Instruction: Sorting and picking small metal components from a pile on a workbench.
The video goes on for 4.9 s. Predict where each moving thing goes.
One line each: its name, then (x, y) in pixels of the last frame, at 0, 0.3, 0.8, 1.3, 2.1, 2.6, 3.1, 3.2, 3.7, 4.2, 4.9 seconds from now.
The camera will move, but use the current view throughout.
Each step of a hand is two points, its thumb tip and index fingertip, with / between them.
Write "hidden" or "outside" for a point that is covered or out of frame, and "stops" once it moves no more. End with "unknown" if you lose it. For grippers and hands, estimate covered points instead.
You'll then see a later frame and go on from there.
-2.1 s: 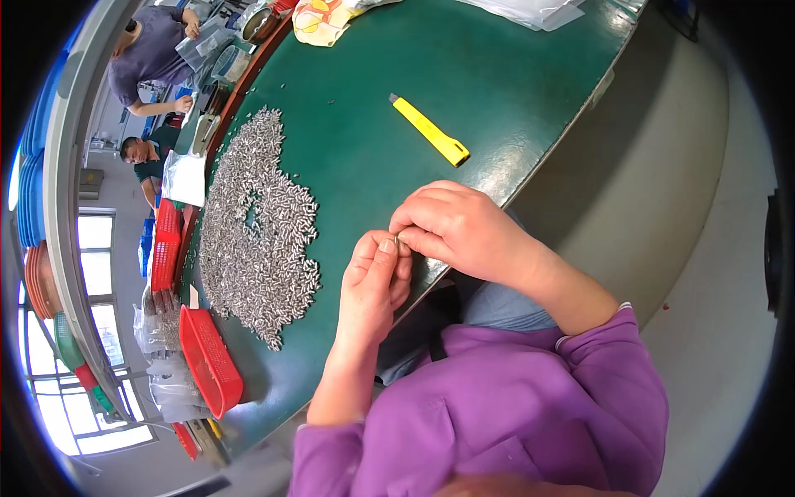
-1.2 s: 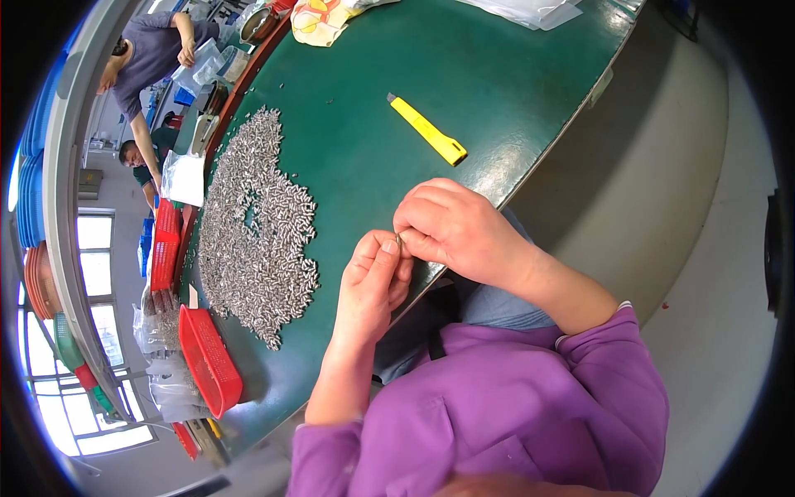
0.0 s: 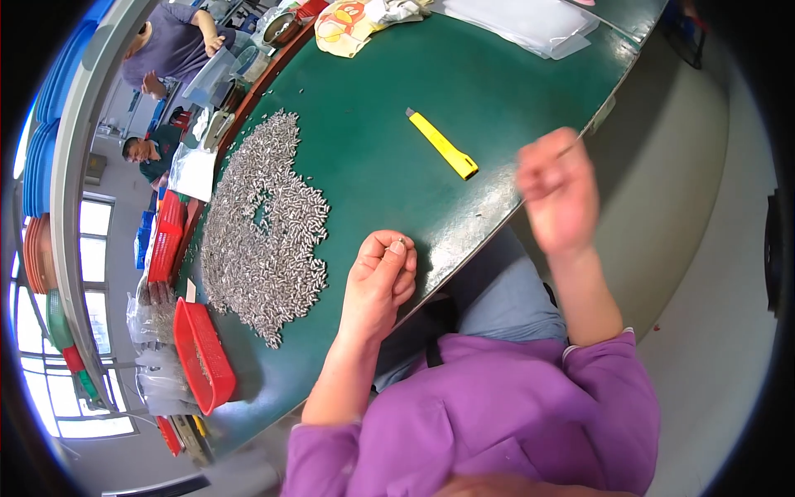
handful of small silver metal pins: (401, 244) (384, 251) (356, 282) (282, 298) (257, 306) (263, 307) (267, 307) stops
left hand: (398, 241)/(406, 242) (398, 240)/(398, 241) (345, 259)/(354, 261) (271, 285)/(280, 284) (248, 297)/(254, 297) (254, 299)/(262, 291) (261, 297)/(267, 298) stops
right hand: (559, 155)/(550, 151) (678, 129)/(671, 131) (437, 109)/(407, 111) (316, 266)/(304, 254) (295, 261)/(285, 257) (265, 289)/(251, 290) (283, 271)/(257, 265) (292, 267)/(278, 263) (265, 296)/(257, 294) (290, 270)/(284, 264) (291, 270)/(280, 266)

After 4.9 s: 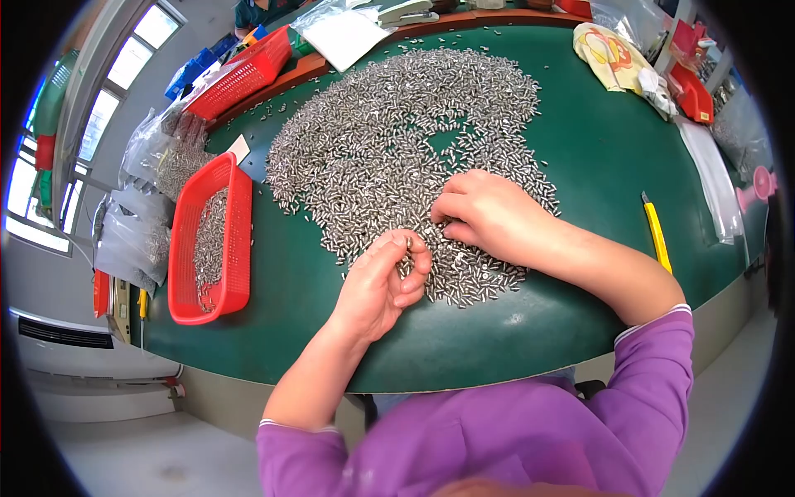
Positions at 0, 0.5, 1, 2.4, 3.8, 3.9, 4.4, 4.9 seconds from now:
yellow utility knife: (656, 235) (656, 235) (656, 235) (656, 235) (649, 229) (649, 229) (593, 401) (514, 382)
left hand: (398, 233)/(416, 244) (410, 243)/(417, 235) (422, 247)/(423, 240) (405, 235)/(419, 245) (452, 339)/(453, 334) (454, 342)/(456, 338) (452, 336)/(457, 329) (451, 347)/(450, 346)
right hand: (452, 231)/(440, 216) (434, 235)/(431, 222) (433, 251)/(419, 236) (437, 231)/(429, 219) (631, 231)/(645, 199) (638, 234)/(649, 205) (577, 394)/(565, 359) (508, 393)/(504, 351)

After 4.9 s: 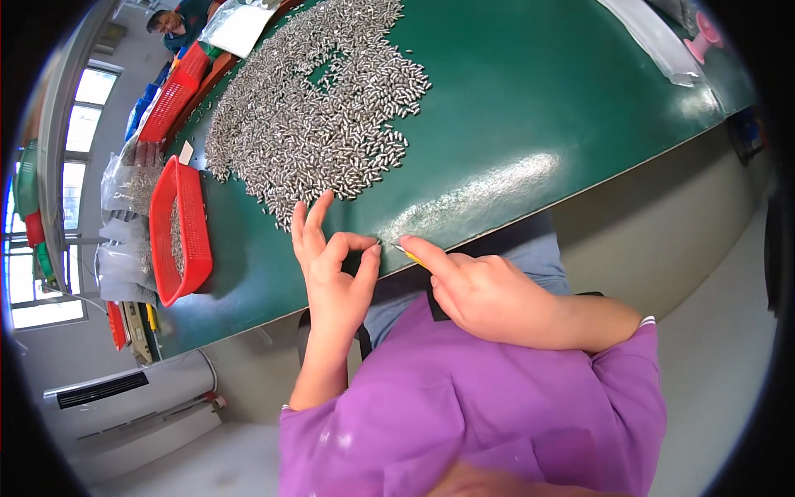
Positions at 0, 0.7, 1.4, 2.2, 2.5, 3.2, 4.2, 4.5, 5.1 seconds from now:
yellow utility knife: (420, 261) hidden hidden (547, 85) stops
small silver metal pin: (379, 244) (382, 244) (383, 246) (329, 249) (331, 252) hidden hidden hidden hidden
left hand: (371, 249)/(366, 247) (372, 251)/(366, 252) (375, 250)/(367, 253) (327, 253)/(318, 244) (335, 257)/(306, 244) (307, 190)/(302, 181) (295, 162)/(307, 148) (298, 157)/(306, 150) (291, 156)/(303, 148)
right hand: (443, 286)/(413, 235) (440, 296)/(408, 235) (442, 289)/(410, 235) (410, 260)/(388, 235) (493, 235)/(486, 211) (489, 148)/(492, 137) (314, 128)/(310, 121) (306, 153)/(295, 147) (326, 133)/(314, 124)

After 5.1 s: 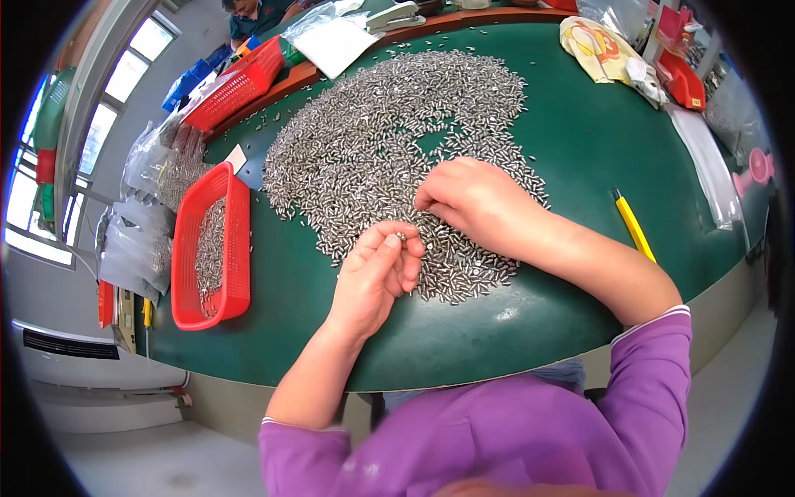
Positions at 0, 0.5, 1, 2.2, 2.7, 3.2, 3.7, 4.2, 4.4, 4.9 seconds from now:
left hand: (397, 235)/(411, 229) (397, 239)/(411, 221) (395, 232)/(410, 230) (407, 240)/(418, 231) (408, 243)/(415, 229) (400, 234)/(414, 233) (392, 237)/(406, 223) (412, 218)/(422, 219) (421, 227)/(427, 226) (428, 230)/(443, 230)
right hand: (434, 217)/(425, 203) (415, 236)/(381, 206) (444, 228)/(435, 215) (439, 229)/(425, 214) (420, 230)/(416, 221) (437, 231)/(429, 220) (454, 221)/(443, 201) (432, 196)/(428, 187) (427, 230)/(415, 222) (470, 223)/(466, 211)

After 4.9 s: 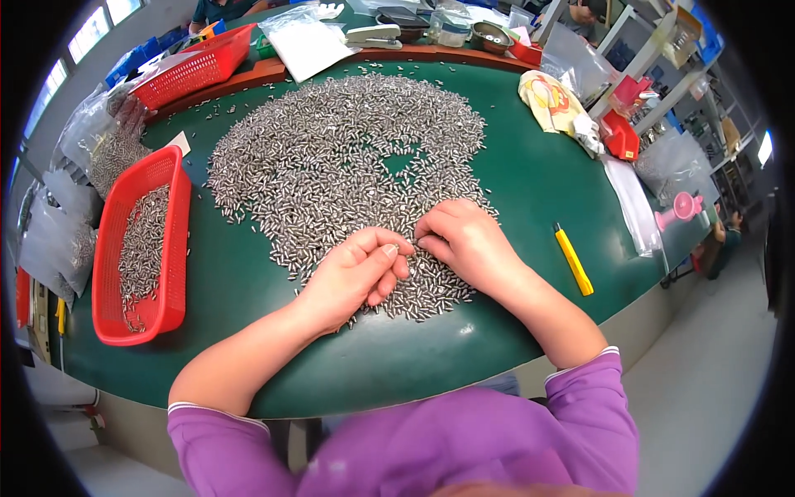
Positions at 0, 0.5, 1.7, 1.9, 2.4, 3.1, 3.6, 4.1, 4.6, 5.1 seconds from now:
left hand: (396, 248)/(409, 249) (407, 265)/(411, 266) (396, 251)/(410, 258) (395, 251)/(413, 256) (407, 260)/(409, 260) (405, 263)/(408, 259) (400, 257)/(409, 259) (395, 255)/(406, 255) (392, 252)/(401, 260) (400, 263)/(403, 266)
right hand: (428, 244)/(425, 233) (414, 267)/(398, 251) (430, 258)/(423, 236) (430, 247)/(430, 239) (416, 259)/(400, 241) (416, 264)/(407, 251) (432, 246)/(428, 233) (429, 248)/(430, 239) (417, 249)/(417, 238) (413, 262)/(407, 252)

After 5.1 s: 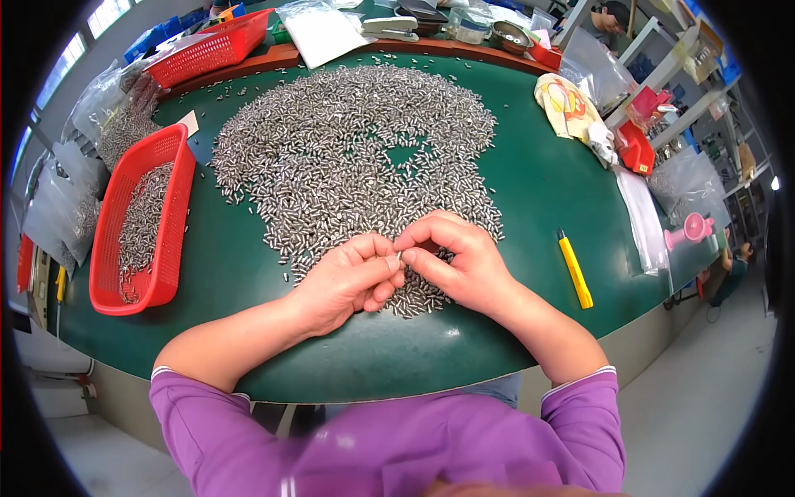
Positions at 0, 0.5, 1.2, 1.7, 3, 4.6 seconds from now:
left hand: (394, 256)/(397, 260) (382, 240)/(405, 262) (371, 222)/(420, 244) (391, 245)/(414, 241) (482, 328)/(482, 335) (431, 302)/(438, 281)
right hand: (408, 256)/(402, 245) (408, 257)/(410, 247) (420, 261)/(414, 249) (421, 250)/(413, 238) (463, 223)/(460, 217) (424, 284)/(419, 271)

